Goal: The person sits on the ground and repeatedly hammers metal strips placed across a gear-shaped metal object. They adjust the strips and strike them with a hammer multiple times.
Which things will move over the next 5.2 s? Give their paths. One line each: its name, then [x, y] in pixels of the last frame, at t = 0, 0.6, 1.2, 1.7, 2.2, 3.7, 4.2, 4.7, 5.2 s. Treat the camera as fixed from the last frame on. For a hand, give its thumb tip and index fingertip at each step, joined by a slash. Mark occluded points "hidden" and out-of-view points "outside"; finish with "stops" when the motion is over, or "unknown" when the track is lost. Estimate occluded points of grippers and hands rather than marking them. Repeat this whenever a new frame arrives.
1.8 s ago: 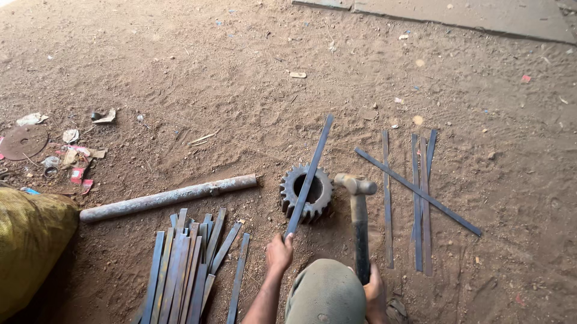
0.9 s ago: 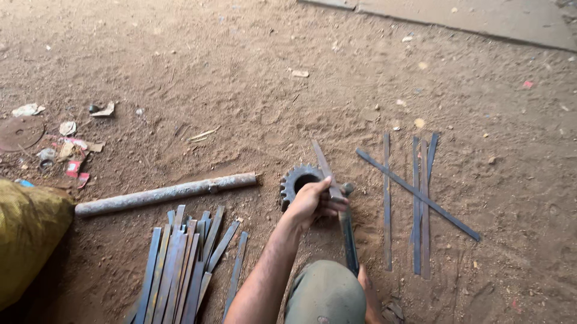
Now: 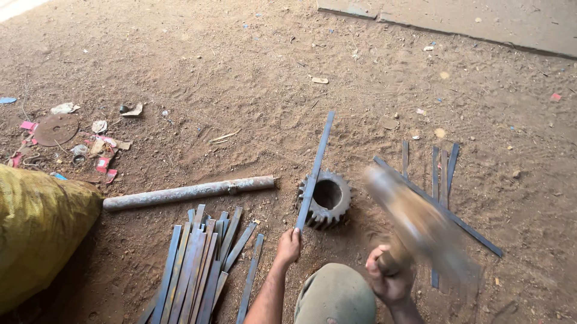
ball-peen hammer: [410, 234] [384, 163] [367, 180] [338, 191] [385, 266] [377, 264] [377, 245] [355, 230] [434, 212]
flat blue-gray metal strip: [315, 173] [317, 180] [306, 228] [297, 251] [328, 173] [350, 177] [325, 185] [320, 213] [307, 242]
left hand: [298, 228]/[301, 237] [298, 244]/[301, 256] [287, 290]/[288, 300] [288, 298]/[284, 305] [316, 235]/[309, 239] [351, 186]/[367, 193] [300, 254]/[298, 255] [291, 280]/[285, 296] [284, 299]/[280, 303]
right hand: [370, 261]/[373, 255] [370, 231]/[377, 227] [359, 242]/[364, 237] [341, 233]/[343, 234] [373, 292]/[378, 298] [366, 295]/[373, 302] [368, 285]/[375, 288] [352, 276]/[360, 272] [388, 239]/[381, 242]

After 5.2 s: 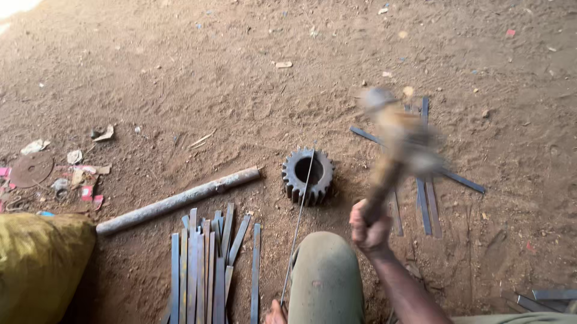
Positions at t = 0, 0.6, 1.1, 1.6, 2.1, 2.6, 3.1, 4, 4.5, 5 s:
ball-peen hammer: [392, 167] [373, 232] [370, 239] [363, 211] [321, 182] [347, 143] [352, 171] [374, 238] [374, 241] [363, 234]
flat blue-gray metal strip: [298, 227] [306, 176] [312, 150] [285, 180] [282, 222] [282, 235] [275, 230] [319, 149] [309, 156] [298, 169]
left hand: [287, 285]/[284, 290] [297, 231]/[307, 243] [312, 157]/[328, 166] [268, 240]/[274, 254] [272, 284]/[278, 305] [273, 305]/outside [265, 303]/outside [322, 164]/[334, 174] [307, 167]/[325, 182] [293, 227]/[299, 239]
right hand: [357, 201]/[354, 206] [367, 259]/[376, 264] [364, 257]/[371, 267] [365, 248]/[372, 252] [324, 217]/[333, 217] [333, 200]/[342, 190] [349, 217]/[352, 220] [369, 273]/[378, 274] [368, 272]/[377, 277] [360, 267]/[366, 271]

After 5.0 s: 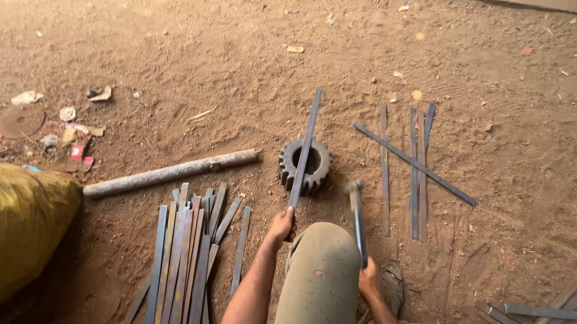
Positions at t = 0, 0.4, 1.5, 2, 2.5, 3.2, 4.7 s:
ball-peen hammer: [359, 225] [329, 179] [371, 235] [356, 218] [325, 172] [308, 155] [361, 229]
flat blue-gray metal strip: [305, 151] [305, 155] [328, 134] [292, 151] [285, 179] [276, 216] [416, 158]
flat gray metal strip: [240, 252] [240, 252] [240, 252] [240, 252] [240, 252] [240, 252] [229, 262]
left hand: [291, 209]/[295, 221] [289, 216]/[290, 228] [328, 138]/[347, 151] [268, 204]/[270, 213] [267, 250]/[273, 265] [259, 287]/[265, 295] outside
right hand: [351, 255]/[356, 260] [330, 224]/[341, 220] [357, 263]/[369, 268] [348, 257]/[358, 253] [323, 211]/[332, 204] [317, 191]/[323, 191] [347, 259]/[363, 260]

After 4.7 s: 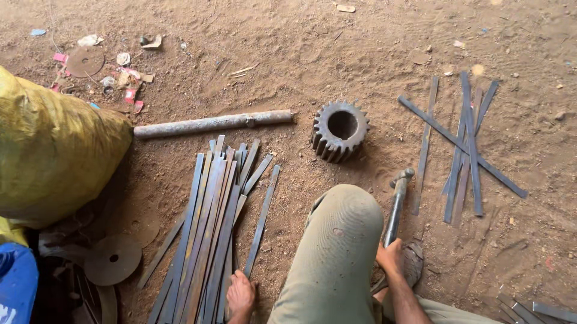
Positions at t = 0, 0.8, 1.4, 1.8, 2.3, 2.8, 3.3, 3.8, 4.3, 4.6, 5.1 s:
ball-peen hammer: [396, 212] [396, 211] [394, 208] [394, 204] [396, 205] [395, 216] [399, 208] [417, 202] [438, 122] [363, 134] [382, 141]
flat gray metal strip: [261, 221] [268, 225] [265, 226] [281, 185] [335, 119] [349, 103] [336, 122] [332, 138] [318, 165] [319, 166] [320, 170]
left hand: [256, 280]/[241, 277] [252, 278]/[241, 278] [246, 276]/[237, 274] [260, 250]/[254, 241] [330, 137]/[341, 146] [348, 117]/[361, 128] [317, 178]/[318, 197] [303, 199]/[300, 215] [285, 229]/[288, 240] [288, 230]/[288, 245] [292, 228]/[284, 237]
right hand: [376, 238]/[393, 242] [374, 238]/[390, 244] [374, 238]/[386, 243] [373, 230]/[384, 237] [374, 232]/[392, 235] [382, 230]/[385, 234] [382, 228]/[387, 238] [370, 183]/[372, 180] [393, 168]/[397, 165] [357, 174]/[369, 171] [376, 188]/[388, 175]

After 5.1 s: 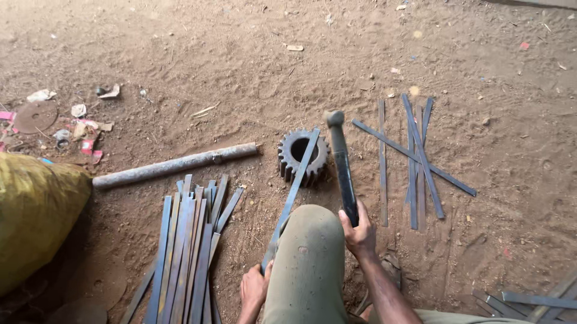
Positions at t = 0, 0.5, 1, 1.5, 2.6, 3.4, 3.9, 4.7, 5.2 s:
ball-peen hammer: [343, 167] [355, 176] [366, 211] [366, 216] [364, 222] [397, 177] [351, 205] [359, 191] [309, 172]
flat gray metal strip: [290, 200] [292, 198] [339, 24] [303, 146] [306, 137] [300, 137] [301, 130] [297, 133] [296, 130]
left hand: [270, 263]/[262, 273] [274, 263]/[266, 272] [284, 135]/[285, 137] [296, 189]/[302, 199] [308, 167]/[314, 169] [279, 178]/[279, 184] [298, 172]/[303, 179] [284, 175]/[289, 182] [282, 188]/[287, 199]
right hand: [343, 212]/[353, 198] [349, 216]/[356, 209] [355, 236]/[370, 227] [356, 245]/[369, 236] [354, 250]/[369, 250] [331, 185]/[337, 184] [351, 242]/[362, 237] [353, 225]/[360, 227] [319, 204]/[331, 179]

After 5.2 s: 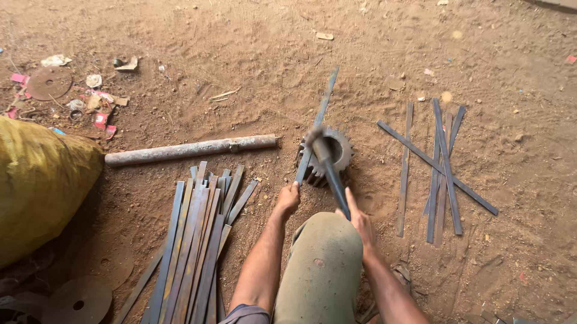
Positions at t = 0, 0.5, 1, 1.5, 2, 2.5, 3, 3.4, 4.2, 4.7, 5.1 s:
ball-peen hammer: [331, 174] [334, 158] [342, 150] [387, 107] [368, 161] [388, 235] [386, 239] [381, 223] [361, 175] [383, 228] [382, 228]
flat gray metal strip: [317, 124] [311, 130] [304, 167] [290, 206] [284, 206] [335, 140] [346, 122] [328, 139] [305, 201] [332, 148] [357, 126]
left hand: [296, 183]/[301, 196] [293, 190]/[297, 203] [286, 227]/[293, 239] [267, 281]/[276, 292] [265, 280]/[264, 286] [329, 160]/[340, 171] [344, 128]/[362, 140] [304, 195]/[302, 199] [274, 274]/[271, 282] [318, 196]/[313, 205] [353, 136]/[368, 147]
right hand: [338, 209]/[354, 184] [339, 200]/[351, 178] [343, 201]/[357, 179] [371, 187]/[394, 168] [363, 221]/[379, 202] [374, 253]/[379, 257] [375, 249]/[372, 254] [370, 251]/[376, 255] [356, 222]/[360, 220] [370, 260]/[385, 256] [369, 263]/[384, 258]

